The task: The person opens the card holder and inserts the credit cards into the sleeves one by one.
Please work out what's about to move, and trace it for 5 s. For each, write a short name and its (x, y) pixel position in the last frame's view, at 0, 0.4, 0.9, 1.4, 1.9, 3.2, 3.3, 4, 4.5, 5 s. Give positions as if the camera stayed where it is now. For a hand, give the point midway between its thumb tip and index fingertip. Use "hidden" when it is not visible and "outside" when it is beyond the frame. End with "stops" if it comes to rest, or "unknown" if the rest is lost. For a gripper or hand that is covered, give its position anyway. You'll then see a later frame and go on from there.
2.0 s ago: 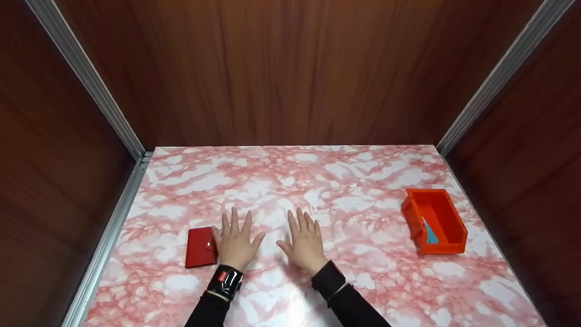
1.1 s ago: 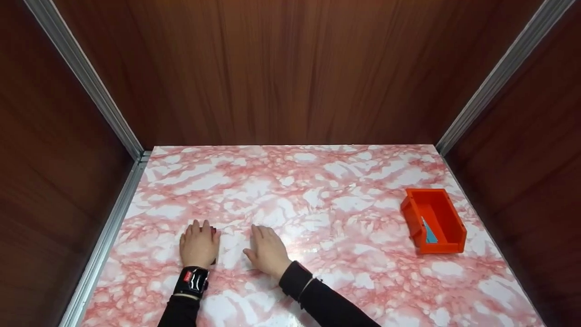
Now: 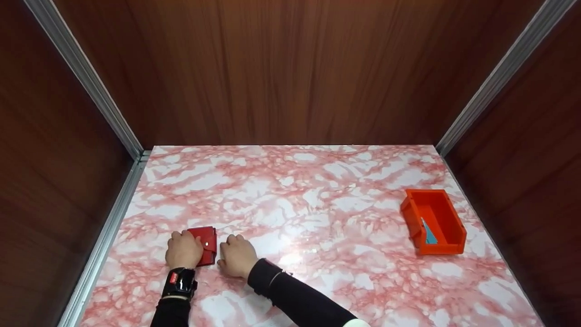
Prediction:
red card holder: (202, 246) (202, 246) (206, 245) (224, 237) (256, 226) (301, 226) stops
left hand: (196, 234) (198, 234) (201, 234) (221, 225) (251, 216) (298, 219) stops
right hand: (227, 254) (225, 255) (227, 255) (243, 242) (274, 228) (319, 230) (320, 229) (318, 222) stops

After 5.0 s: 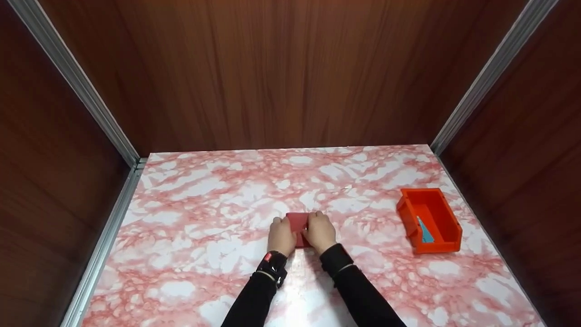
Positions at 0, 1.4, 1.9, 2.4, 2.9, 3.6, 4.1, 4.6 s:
right hand: (311, 223) (315, 224) (315, 224) (317, 222) (321, 220) (327, 221) stops

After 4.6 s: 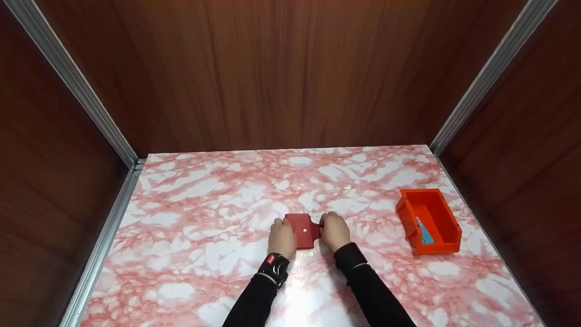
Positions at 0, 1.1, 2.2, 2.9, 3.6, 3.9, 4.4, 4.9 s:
red card holder: (300, 231) (308, 228) (299, 230) (293, 230) (289, 231) stops
left hand: (294, 223) (312, 220) (295, 220) (277, 223) (268, 228) stops

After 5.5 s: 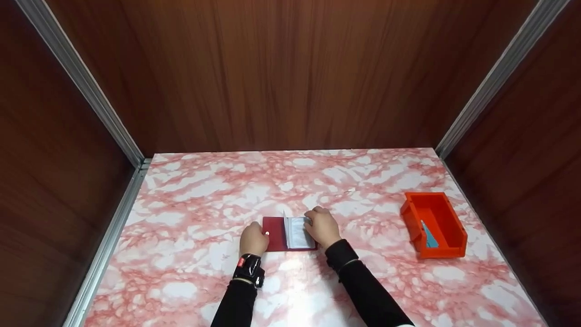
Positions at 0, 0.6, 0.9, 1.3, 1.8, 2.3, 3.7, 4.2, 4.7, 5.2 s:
right hand: (310, 217) (310, 221) (310, 223) (308, 224) (302, 227) (301, 229) (288, 232) stops

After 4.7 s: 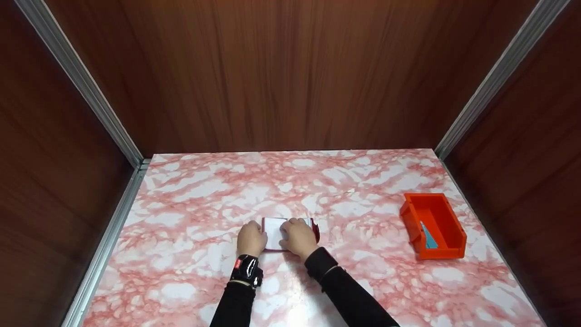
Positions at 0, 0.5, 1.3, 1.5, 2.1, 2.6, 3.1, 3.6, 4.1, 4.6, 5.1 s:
right hand: (288, 235) (288, 235) (303, 221) (320, 214) (366, 203) (396, 200) (417, 201) (431, 212) (428, 220) (431, 226) (432, 226)

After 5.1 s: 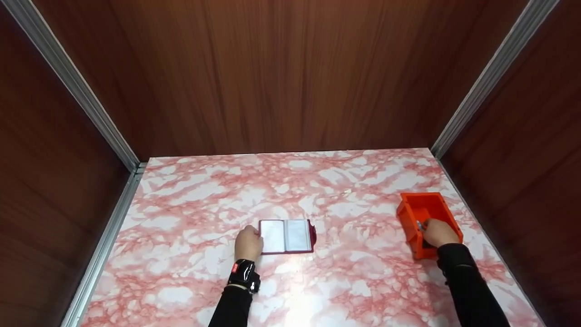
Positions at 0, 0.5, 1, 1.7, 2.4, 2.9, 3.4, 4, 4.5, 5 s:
teal credit card: (425, 236) (425, 236) (425, 235) (425, 233) (425, 231) (426, 231) (427, 232) (433, 222) (426, 203) (393, 197)
right hand: (428, 225) (428, 226) (427, 227) (428, 225) (431, 223) (433, 221) (434, 222) (446, 212) (441, 192) (407, 183)

